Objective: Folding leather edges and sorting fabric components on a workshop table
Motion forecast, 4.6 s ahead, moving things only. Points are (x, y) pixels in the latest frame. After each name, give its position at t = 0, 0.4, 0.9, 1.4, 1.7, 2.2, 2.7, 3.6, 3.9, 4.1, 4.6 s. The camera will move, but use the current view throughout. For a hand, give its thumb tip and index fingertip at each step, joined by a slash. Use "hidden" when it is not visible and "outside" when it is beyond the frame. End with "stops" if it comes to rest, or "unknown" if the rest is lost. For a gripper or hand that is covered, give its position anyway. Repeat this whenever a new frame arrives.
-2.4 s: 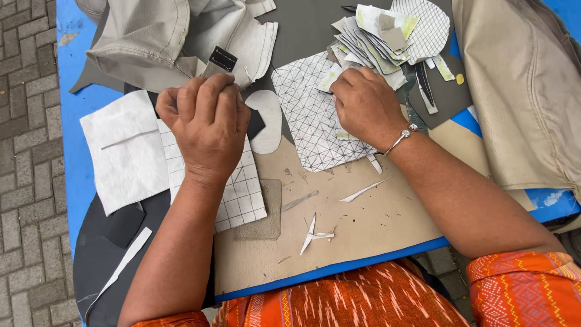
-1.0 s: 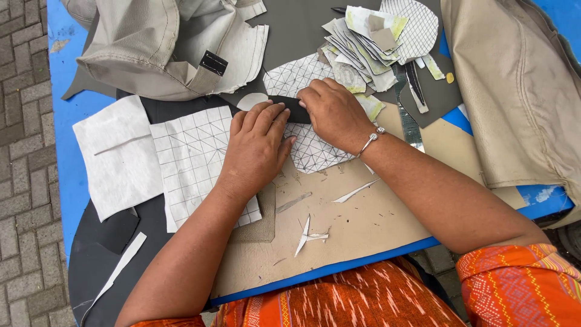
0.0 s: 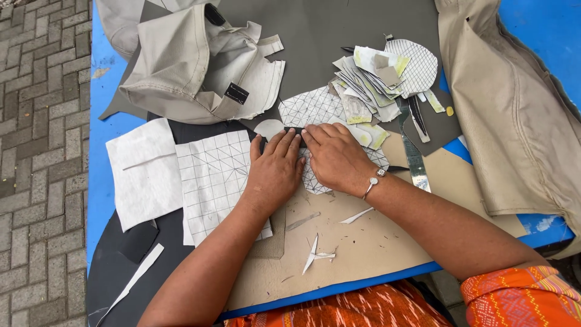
long black leather strip with white backing: (298, 133) (292, 137) (300, 137) (265, 119) (267, 127) (269, 142) stops
small grey leather piece with white backing: hidden hidden hidden (335, 124) (330, 130) (321, 142) (318, 156) (315, 140) (313, 138) (310, 142) (311, 135)
left hand: (305, 158)/(299, 138) (307, 163)/(299, 140) (299, 153)/(298, 136) (267, 124)/(263, 118) (299, 153)/(302, 133) (306, 161)/(308, 148) (305, 161)/(308, 146) (306, 161)/(308, 141) (308, 164)/(310, 146) (315, 165)/(312, 146) (318, 164)/(312, 145)
right hand: (310, 154)/(303, 134) (311, 164)/(304, 141) (312, 164)/(311, 139) (343, 141)/(341, 117) (339, 134)/(336, 127) (336, 157)/(326, 141) (330, 164)/(318, 148) (321, 138)/(317, 123) (318, 135)/(315, 126) (321, 139)/(313, 136) (325, 137)/(313, 131)

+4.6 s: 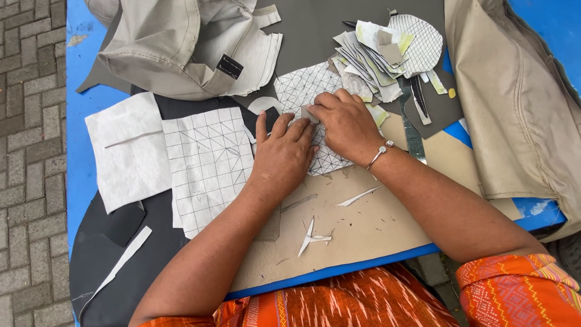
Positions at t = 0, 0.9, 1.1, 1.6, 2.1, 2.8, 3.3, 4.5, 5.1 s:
small grey leather piece with white backing: (309, 115) (309, 116) (310, 119) (272, 104) (281, 107) stops
small black leather piece with white backing: hidden hidden hidden (342, 129) (317, 137) (315, 114) (316, 116) (316, 116) (262, 105)
black leather piece with yellow-edged white backing: hidden (357, 86) (357, 86) (357, 86) (357, 86) (357, 86) (357, 86) (357, 86) (348, 98)
left hand: (316, 147)/(310, 126) (306, 137)/(305, 127) (300, 128)/(301, 125) (254, 114)/(264, 96) (297, 141)/(301, 127) (315, 148)/(318, 127) (320, 146)/(314, 124) (310, 133)/(311, 124) (248, 110)/(253, 105)
right hand: (324, 118)/(311, 112) (327, 127)/(318, 132) (338, 111)/(325, 112) (344, 149)/(341, 116) (323, 136)/(321, 134) (318, 110)/(320, 102) (328, 117)/(317, 117) (332, 120)/(321, 120) (349, 121)/(353, 108)

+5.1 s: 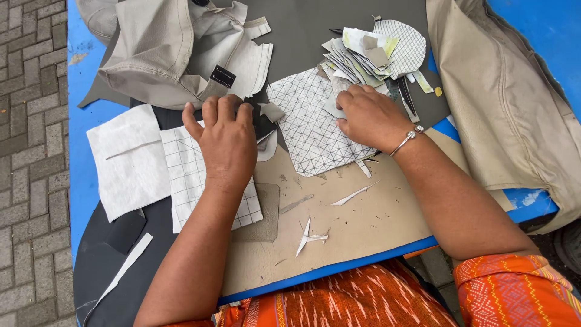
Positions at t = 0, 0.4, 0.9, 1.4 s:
black leather piece with yellow-edged white backing: (337, 100) (295, 121) (289, 113) (295, 119)
left hand: (242, 116)/(245, 111) (287, 124)/(272, 106) (285, 131)/(271, 102) (298, 127)/(298, 118)
right hand: (340, 122)/(344, 110) (313, 112)/(312, 116) (299, 130)/(299, 129) (308, 115)/(310, 114)

